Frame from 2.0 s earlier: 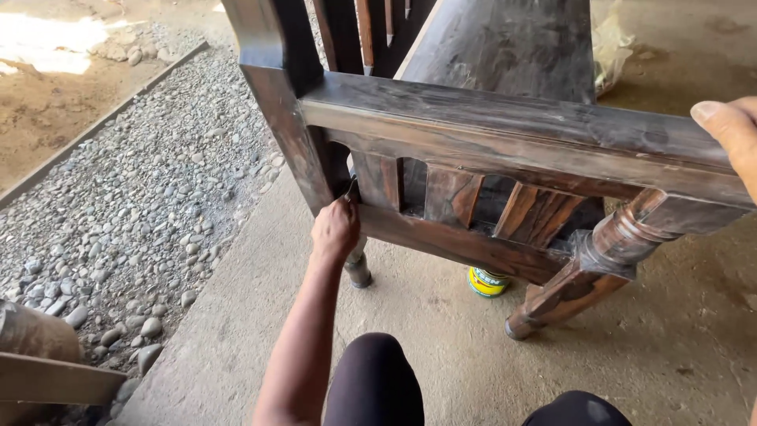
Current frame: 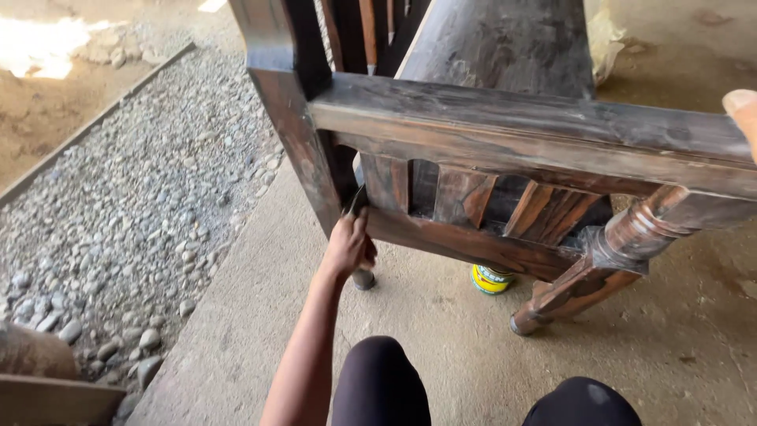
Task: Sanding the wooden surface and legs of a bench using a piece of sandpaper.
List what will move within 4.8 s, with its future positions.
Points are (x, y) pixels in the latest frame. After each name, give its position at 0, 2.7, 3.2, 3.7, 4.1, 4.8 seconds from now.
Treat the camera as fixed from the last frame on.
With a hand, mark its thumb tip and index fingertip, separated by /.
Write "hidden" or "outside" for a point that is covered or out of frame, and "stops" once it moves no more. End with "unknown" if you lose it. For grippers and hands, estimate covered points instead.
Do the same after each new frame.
folded gray sandpaper piece: (356, 201) (428, 202) (420, 213) (408, 217) (425, 217) (418, 220)
left hand: (363, 210)/(372, 226) (431, 211)/(437, 249) (424, 215)/(436, 255) (416, 236)/(418, 211) (427, 231)/(430, 211) (424, 229)/(424, 203)

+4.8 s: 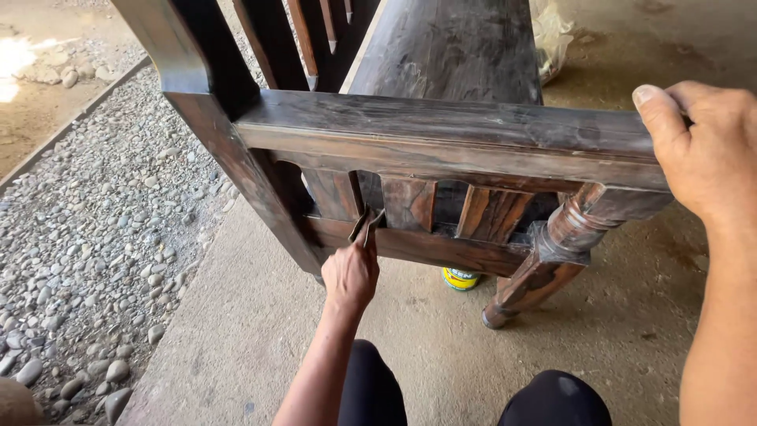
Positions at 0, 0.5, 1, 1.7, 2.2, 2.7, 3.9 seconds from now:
folded gray sandpaper piece: (365, 226) (421, 271) (441, 211) (438, 226) (445, 211) (435, 235) (462, 308)
left hand: (372, 235)/(370, 208) (415, 279)/(428, 275) (445, 232)/(440, 222) (444, 242)/(442, 212) (445, 227)/(461, 254) (433, 258)/(432, 223) (450, 301)/(457, 313)
right hand: (642, 90)/(658, 105) (649, 93)/(668, 111) (645, 87)/(663, 118) (638, 90)/(657, 124) (640, 86)/(666, 132) (641, 89)/(663, 129) (480, 342)/(477, 333)

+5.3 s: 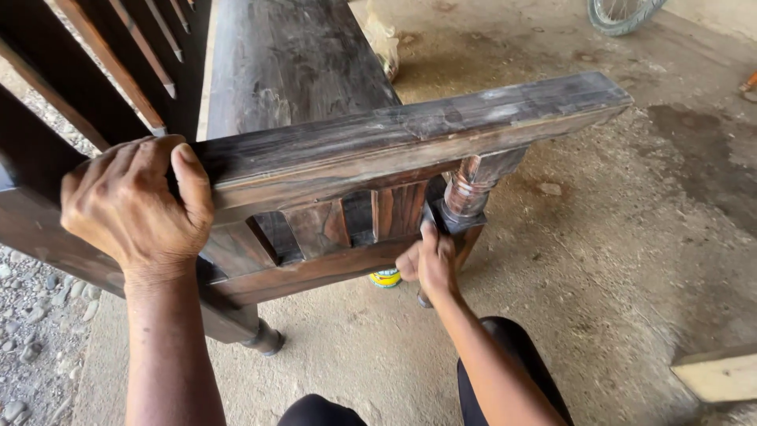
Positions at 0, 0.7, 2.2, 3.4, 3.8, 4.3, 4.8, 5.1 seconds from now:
folded gray sandpaper piece: (431, 215) (427, 212) (430, 265) (435, 191) (451, 175) (435, 186) (406, 222) (364, 213)
left hand: (168, 148)/(177, 155) (159, 162)/(170, 162) (151, 159)/(167, 164) (153, 157)/(165, 161) (155, 153)/(166, 161) (150, 154)/(159, 160) (154, 152)/(162, 160) (155, 142)/(166, 146)
right hand: (430, 220)/(407, 247) (429, 218)/(411, 259) (429, 277)/(432, 264) (449, 184)/(438, 184) (445, 177)/(458, 188) (461, 183)/(477, 198) (430, 238)/(398, 239) (368, 230)/(335, 243)

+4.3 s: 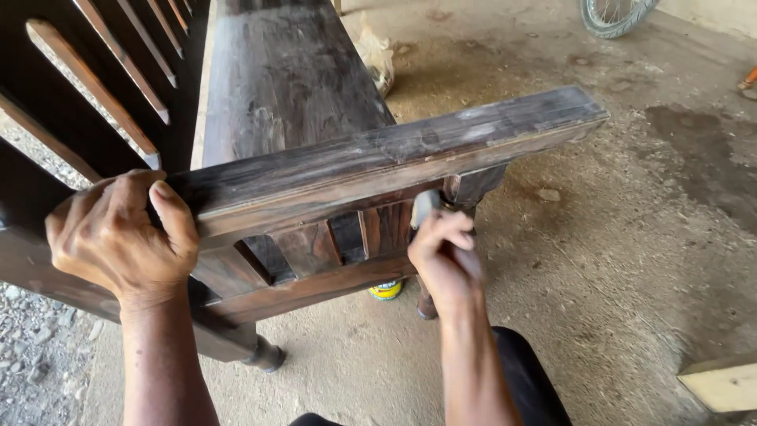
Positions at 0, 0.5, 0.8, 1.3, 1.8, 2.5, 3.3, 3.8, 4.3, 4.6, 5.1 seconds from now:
folded gray sandpaper piece: (426, 208) (399, 246) (358, 237) (344, 226) (345, 224) (345, 225) (348, 300) (347, 226) (347, 229) (348, 227) (347, 222)
left hand: (147, 199)/(158, 201) (151, 197)/(160, 202) (152, 188)/(163, 189) (154, 189)/(165, 194) (152, 189)/(164, 194) (153, 192)/(164, 197) (338, 309)/(357, 295) (356, 223)/(363, 224) (354, 229)/(357, 213) (353, 226)/(362, 211) (342, 216)/(361, 198)
right hand: (451, 205)/(467, 220) (423, 260)/(391, 263) (363, 254)/(332, 267) (348, 221)/(342, 221) (353, 218)/(358, 227) (351, 220)/(356, 226) (366, 274)/(365, 304) (427, 92)/(439, 86) (416, 111)/(432, 115) stops

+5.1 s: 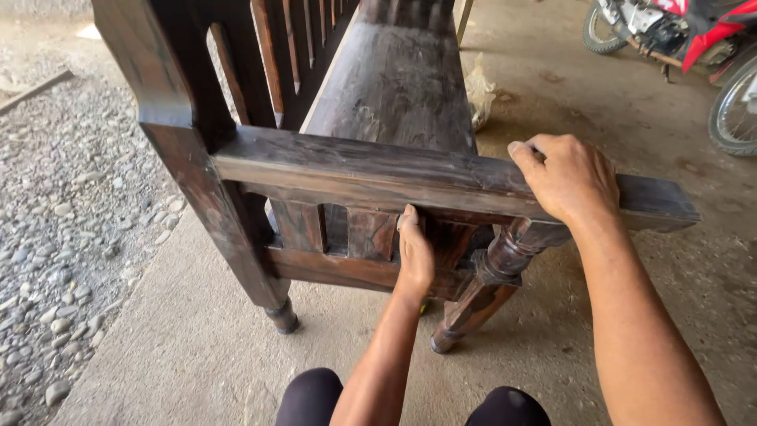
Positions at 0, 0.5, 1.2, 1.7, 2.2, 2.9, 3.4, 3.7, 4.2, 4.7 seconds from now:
folded gray sandpaper piece: (410, 219) (334, 223) (343, 214) (345, 212) (346, 209) (345, 211) (344, 214) (343, 242) stops
left hand: (409, 211)/(429, 203) (343, 228)/(346, 232) (338, 212)/(355, 209) (340, 218)/(354, 215) (333, 206)/(354, 205) (354, 213)/(362, 223) (357, 227)/(357, 213) (349, 249)/(347, 239) (348, 253)/(347, 239) (341, 259)/(345, 256)
right hand: (515, 146)/(526, 153) (518, 141)/(532, 150) (519, 145)/(536, 150) (520, 143)/(540, 151) (522, 143)/(540, 147) (527, 143)/(548, 158) (529, 143)/(551, 162) (527, 143)/(545, 155) (525, 140)/(546, 157) (529, 140)/(548, 173)

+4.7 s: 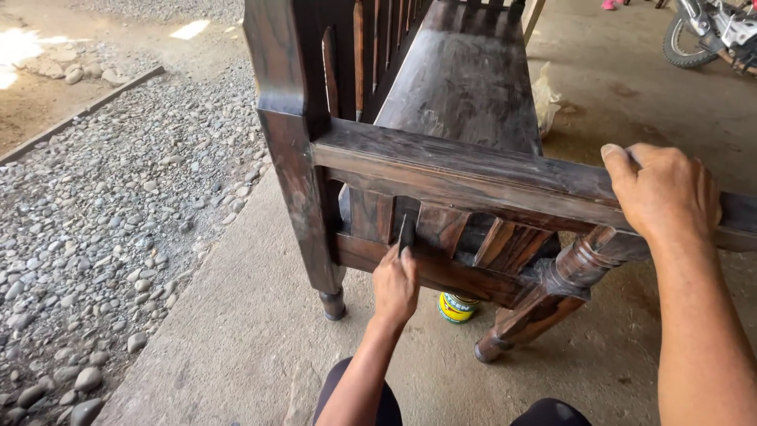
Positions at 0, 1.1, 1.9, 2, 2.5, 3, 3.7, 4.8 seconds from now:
folded gray sandpaper piece: (406, 233) (333, 196) (339, 191) (336, 191) (334, 197) (336, 195) (349, 226) (346, 227)
left hand: (404, 251)/(406, 249) (327, 196)/(350, 194) (327, 189)/(348, 188) (325, 192)/(337, 192) (327, 198)/(339, 197) (341, 194)/(354, 215) (355, 239)/(357, 231) (350, 235)/(355, 242)
right hand: (610, 151)/(627, 186) (612, 150)/(632, 174) (608, 150)/(629, 169) (609, 151)/(629, 170) (607, 154)/(628, 169) (612, 150)/(629, 176) (616, 153)/(636, 166) (613, 152)/(631, 165)

